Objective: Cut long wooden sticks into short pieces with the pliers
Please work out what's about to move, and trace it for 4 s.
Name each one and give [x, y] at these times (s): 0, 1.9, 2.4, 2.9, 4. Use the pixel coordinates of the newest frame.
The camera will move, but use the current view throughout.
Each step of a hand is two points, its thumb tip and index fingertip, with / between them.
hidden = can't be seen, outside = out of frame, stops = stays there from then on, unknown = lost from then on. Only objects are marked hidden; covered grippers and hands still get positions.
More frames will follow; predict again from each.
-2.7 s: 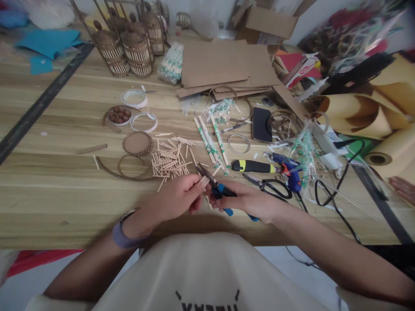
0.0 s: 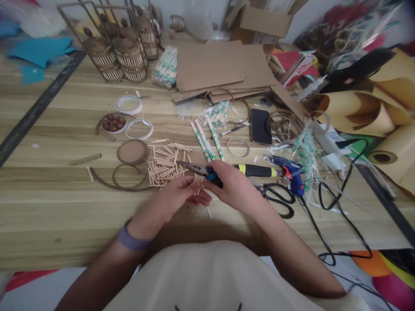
blue-handled pliers: [207, 174] [218, 172] [231, 162] [240, 165] [216, 176]
long wooden stick: [200, 187] [216, 188] [224, 173] [227, 182] [197, 156]
bunch of short wooden stick pieces: [197, 184] hidden hidden [177, 185] [201, 180]
right hand: [203, 181]/[205, 176] [216, 181]/[214, 179] [227, 170]/[227, 171] [227, 174]/[229, 176] [203, 186]/[211, 164]

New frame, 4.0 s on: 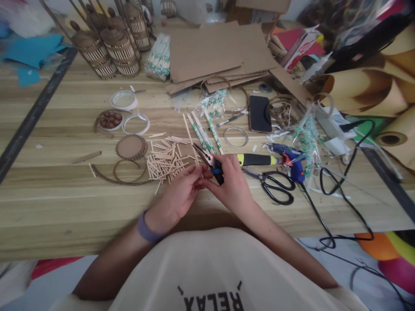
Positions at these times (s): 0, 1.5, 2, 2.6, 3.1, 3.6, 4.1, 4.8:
blue-handled pliers: [214, 167] [221, 192] [217, 191] [217, 191] [217, 189] [217, 191] [216, 185] [210, 170]
long wooden stick: [193, 148] [211, 164] [215, 168] [215, 171] [218, 167] [218, 168] [206, 152] [224, 161]
bunch of short wooden stick pieces: [198, 171] [201, 187] [204, 191] [204, 192] [205, 189] [204, 189] [195, 180] hidden
left hand: [206, 163]/[207, 169] [209, 191]/[210, 197] [216, 196]/[215, 207] [215, 198]/[215, 204] [210, 192]/[211, 201] [210, 191]/[211, 203] [199, 180]/[200, 192] [194, 182]/[194, 193]
right hand: [201, 177]/[208, 156] [221, 209]/[216, 204] [217, 209]/[212, 207] [218, 209]/[213, 206] [213, 201]/[213, 204] [216, 205]/[214, 203] [213, 198]/[212, 198] [207, 175]/[207, 170]

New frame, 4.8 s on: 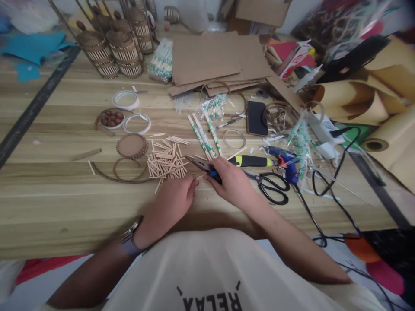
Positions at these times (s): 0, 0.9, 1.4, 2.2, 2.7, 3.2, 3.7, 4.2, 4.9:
blue-handled pliers: [210, 170] [215, 173] [209, 171] [211, 169] [225, 189] [220, 188] stops
long wooden stick: [224, 162] [228, 167] [217, 163] [200, 155] [209, 168] [217, 173] [219, 173] stops
bunch of short wooden stick pieces: hidden [200, 176] [203, 178] [198, 170] [202, 179] [206, 185] [209, 186] stops
left hand: [194, 181]/[193, 192] [208, 174]/[204, 187] [211, 179]/[208, 190] [209, 166]/[209, 176] [210, 180]/[211, 191] [220, 185]/[218, 200] [216, 188]/[217, 202] [214, 186]/[213, 199] [214, 186]/[211, 201]
right hand: [207, 175]/[207, 170] [211, 179]/[207, 175] [207, 177]/[196, 162] [200, 182]/[205, 161] [222, 202]/[221, 201] [216, 201]/[212, 200] [218, 204]/[217, 199] [216, 201]/[214, 199] [219, 202]/[218, 199]

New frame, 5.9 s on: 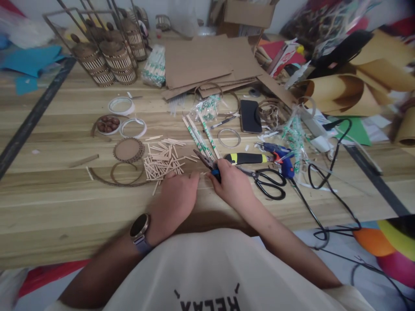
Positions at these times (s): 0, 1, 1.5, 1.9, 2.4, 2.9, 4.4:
blue-handled pliers: [213, 170] [208, 175] [205, 171] [204, 171] [229, 188] [216, 188] [217, 188]
long wooden stick: [207, 173] [207, 173] [196, 164] [197, 167] [199, 174] [209, 178] [210, 179]
bunch of short wooden stick pieces: hidden [203, 179] [200, 179] [197, 179] [194, 179] [202, 186] [203, 187]
left hand: [193, 179]/[194, 184] [209, 179]/[207, 190] [204, 168]/[204, 175] [206, 172]/[205, 178] [200, 182]/[204, 187] [213, 189]/[214, 199] [210, 187]/[206, 203]
right hand: [210, 174]/[213, 171] [207, 183]/[199, 167] [196, 182]/[197, 161] [195, 182]/[196, 160] [223, 198]/[219, 196] [210, 201]/[207, 203] [211, 203]/[211, 200]

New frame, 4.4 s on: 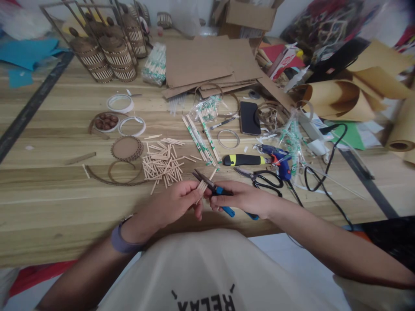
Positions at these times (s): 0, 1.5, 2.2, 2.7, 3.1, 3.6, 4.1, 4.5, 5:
blue-handled pliers: [216, 189] [210, 172] [225, 167] [210, 176] [210, 179] [212, 175] [206, 153] [198, 147] [208, 156]
long wooden stick: [209, 180] [201, 178] [215, 173] [200, 185] hidden hidden hidden hidden hidden
bunch of short wooden stick pieces: [202, 187] hidden [185, 172] [196, 181] [196, 180] [192, 178] [158, 163] [164, 158] hidden
green-printed clear chopstick wrapper: [200, 140] [200, 140] [200, 140] [200, 140] [200, 140] [200, 140] [200, 140] [194, 130] [181, 141]
pair of wooden chopsticks: hidden hidden hidden hidden hidden [198, 136] [198, 136] [194, 130] [178, 136]
left hand: [209, 188]/[205, 204] [194, 183]/[193, 189] [193, 174]/[193, 185] [204, 182]/[205, 192] [205, 178]/[209, 191] [200, 175]/[201, 187] [160, 165]/[162, 176] [160, 166]/[162, 165] [186, 166]/[191, 172]
right hand: [209, 204]/[210, 201] [206, 177]/[207, 174] [213, 174]/[217, 175] [201, 183]/[204, 175] [195, 197]/[198, 174] [198, 186]/[201, 174] [205, 157]/[208, 153] [204, 152]/[203, 148] [198, 163]/[198, 161]

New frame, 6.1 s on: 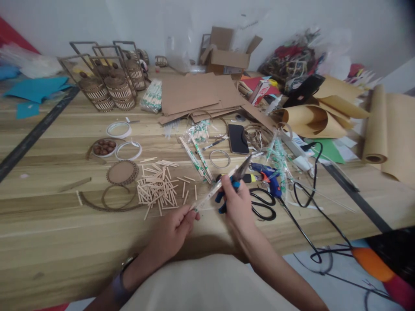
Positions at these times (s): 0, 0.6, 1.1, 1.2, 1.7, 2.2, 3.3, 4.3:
blue-handled pliers: [234, 181] [202, 205] [212, 215] [232, 208] [293, 153] [211, 207] [202, 186] [206, 187]
green-printed clear chopstick wrapper: [209, 195] [209, 232] [256, 183] [261, 177] [280, 157] hidden hidden hidden
pair of wooden chopsticks: [213, 191] [194, 209] [153, 186] [132, 181] [183, 207] [202, 203] [197, 186] [189, 181]
left hand: [195, 209]/[194, 223] [182, 185]/[186, 191] [128, 168]/[133, 173] [112, 166]/[118, 172] [167, 179]/[167, 184] [189, 179]/[194, 188] [177, 203]/[184, 196] [196, 200]/[199, 208]
right hand: [220, 176]/[221, 190] [193, 207]/[200, 213] [206, 217]/[213, 222] [223, 206]/[226, 212] [280, 156]/[284, 156] [206, 209]/[212, 216] [201, 190]/[202, 189] [192, 194]/[196, 189]

